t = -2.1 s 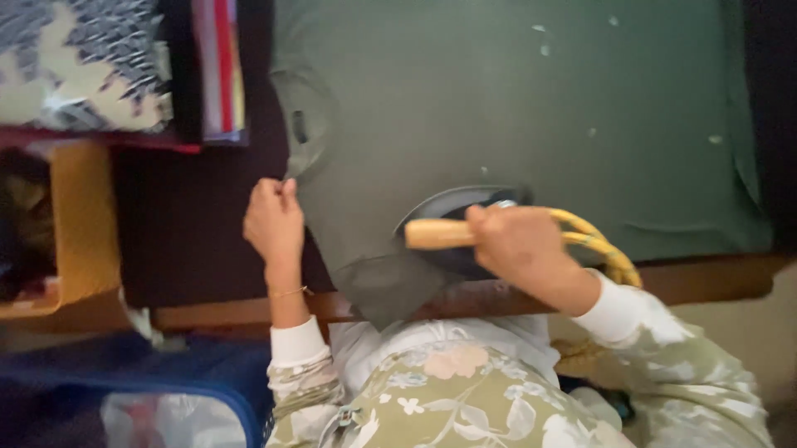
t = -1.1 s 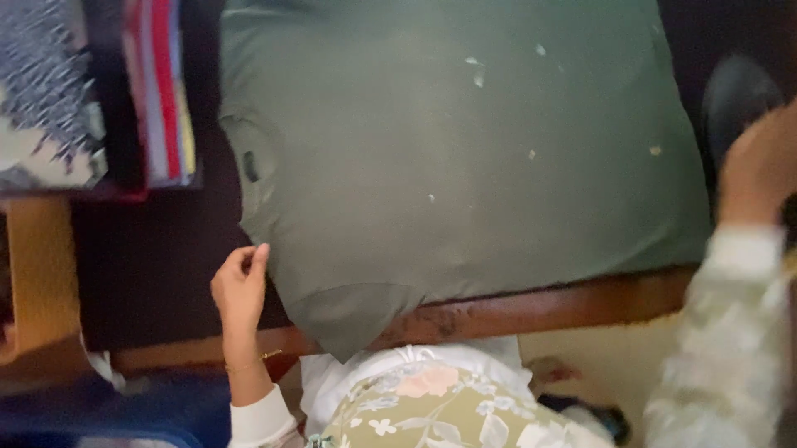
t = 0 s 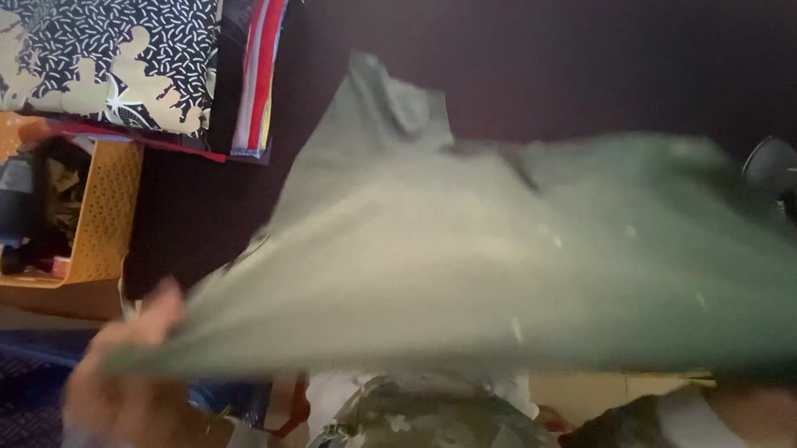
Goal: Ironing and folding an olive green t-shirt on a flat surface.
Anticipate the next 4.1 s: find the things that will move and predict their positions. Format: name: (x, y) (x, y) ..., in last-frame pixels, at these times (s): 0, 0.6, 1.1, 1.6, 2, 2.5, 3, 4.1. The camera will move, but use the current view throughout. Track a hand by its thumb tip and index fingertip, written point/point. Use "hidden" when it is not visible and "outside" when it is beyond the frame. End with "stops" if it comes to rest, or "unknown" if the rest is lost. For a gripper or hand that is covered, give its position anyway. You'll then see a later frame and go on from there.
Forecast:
olive green t-shirt: (479, 261) (480, 268) (489, 234) (492, 225) (479, 162) (485, 166) (499, 171) (490, 177)
left hand: (175, 302)/(164, 286) (188, 166)/(193, 165) (331, 210)/(324, 221) (297, 64)/(315, 75) outside (348, 99)/(336, 74) (295, 247)/(279, 251) (292, 289)/(299, 286)

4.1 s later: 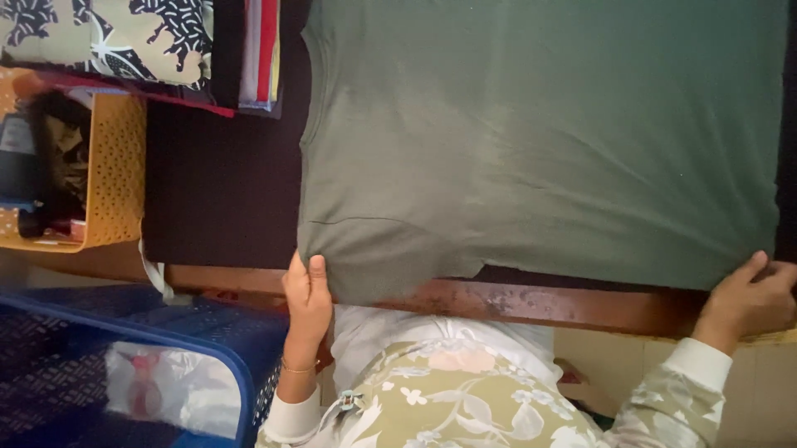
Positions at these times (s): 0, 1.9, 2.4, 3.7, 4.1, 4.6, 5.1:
olive green t-shirt: (536, 131) (517, 111) stops
black iron with wooden handle: hidden outside (484, 114) (425, 102) outside (557, 93) (687, 44)
left hand: (315, 258)/(322, 254) (328, 89)/(309, 62) (326, 87)/(304, 58) (325, 94)/(312, 55) stops
right hand: (764, 252)/(766, 268) outside (515, 89)/(535, 76) (457, 70)/(464, 61) outside (590, 57)/(610, 66) (734, 13)/(758, 13)

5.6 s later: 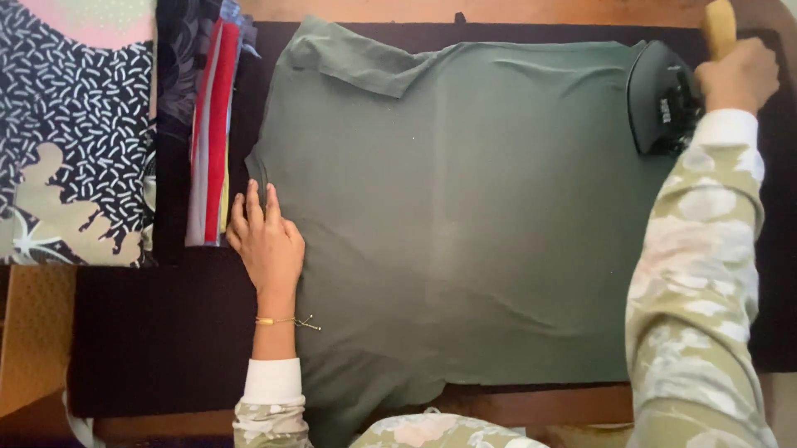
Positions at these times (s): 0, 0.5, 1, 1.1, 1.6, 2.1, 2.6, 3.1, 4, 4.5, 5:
olive green t-shirt: (461, 218) (461, 218) (461, 218) (461, 218) (461, 218) (461, 218) (484, 225) (478, 226) (479, 229) (472, 224) (497, 229)
black iron with wooden handle: (669, 100) (559, 172) (675, 121) (682, 131) (660, 130) (587, 265) (430, 256) (353, 317) (436, 345) (675, 297) (701, 279)
left hand: (278, 222)/(270, 189) (278, 226)/(271, 193) (283, 227)/(273, 192) (283, 228)/(273, 193) (283, 229)/(273, 193) (276, 230)/(273, 201) (267, 284)/(253, 298) (249, 287)/(238, 302) (250, 283)/(239, 293) (243, 286)/(235, 299) (284, 230)/(281, 233)
right hand: (707, 78)/(730, 63) (596, 148)/(598, 140) (716, 96)/(738, 85) (721, 117)/(739, 104) (703, 108)/(722, 96) (620, 259)/(622, 249) (447, 245)/(455, 239) (362, 314)/(370, 307) (450, 370)/(446, 359) (731, 307)/(740, 299) unknown

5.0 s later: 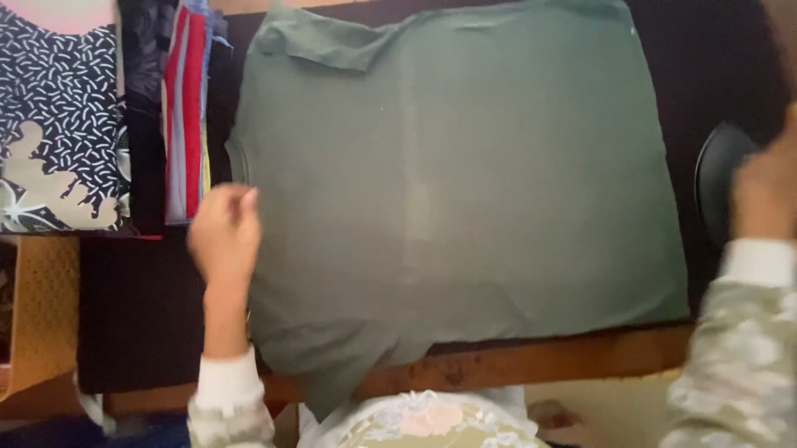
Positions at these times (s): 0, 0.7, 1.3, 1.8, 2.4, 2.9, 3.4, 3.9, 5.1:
olive green t-shirt: (455, 180) (452, 181) (442, 180) (451, 210) (467, 208) (458, 211) (453, 213) (448, 213) (438, 213)
black iron with wooden handle: (674, 215) (709, 181) stops
left hand: (248, 195)/(247, 199) (281, 62)/(270, 25) (258, 81)/(251, 90) (285, 223)/(280, 235) (266, 154)/(254, 161) (247, 165)/(243, 171) (240, 164)/(239, 180) (245, 161)/(230, 144) (245, 153)/(274, 145)

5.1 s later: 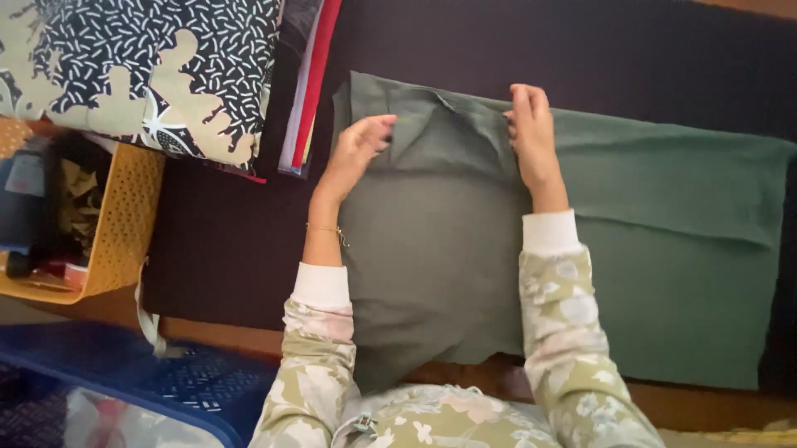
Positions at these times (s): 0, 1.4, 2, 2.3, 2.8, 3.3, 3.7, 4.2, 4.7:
olive green t-shirt: (554, 236) (554, 231) (548, 236) (546, 234) (545, 222) (550, 233) (544, 234) (564, 198) (565, 198)
left hand: (377, 123)/(395, 118) (376, 130)/(380, 102) (378, 142)/(388, 126) (384, 165)/(380, 139) (326, 286)/(307, 267) (356, 331)/(334, 346) (364, 343)/(344, 362) (355, 180)/(345, 180) (372, 158)/(367, 179)
right hand: (512, 94)/(508, 90) (509, 116)/(521, 97) (590, 201)/(614, 174) (709, 259)/(748, 244) (767, 255)/(775, 250) (753, 345)/(776, 362) (760, 360)/(770, 366) (767, 270)/(776, 263) (747, 259)/outside

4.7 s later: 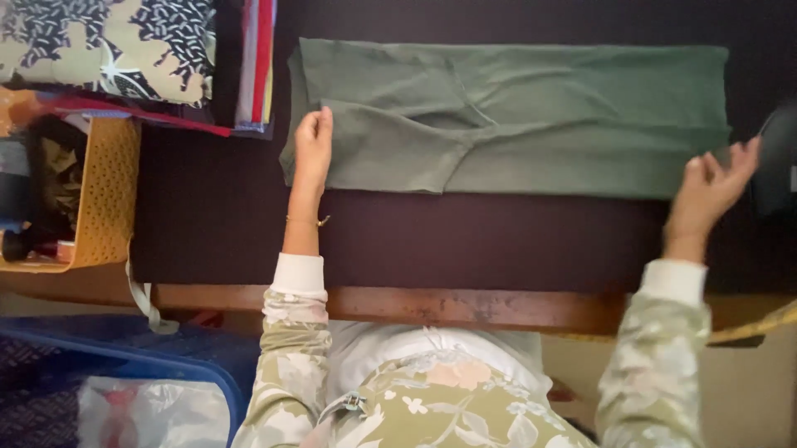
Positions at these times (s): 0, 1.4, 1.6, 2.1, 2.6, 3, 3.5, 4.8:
olive green t-shirt: (511, 119) (509, 112) (509, 112) (509, 112) (508, 116) (414, 106) (405, 115) (480, 58)
left hand: (326, 107)/(326, 130) (485, 138)/(466, 98) (502, 171)/(479, 122) (450, 155)/(470, 143) (450, 147)/(456, 125) (328, 89)/(365, 68) (313, 100)/(282, 71) (412, 87)/(423, 80)
right hand: (696, 159)/(747, 140) (583, 125)/(531, 82) (577, 132)/(521, 86) (575, 134)/(571, 128) (686, 121)/(704, 114) (432, 89)/(448, 72) (486, 144)/(516, 131) (541, 147)/(523, 134)

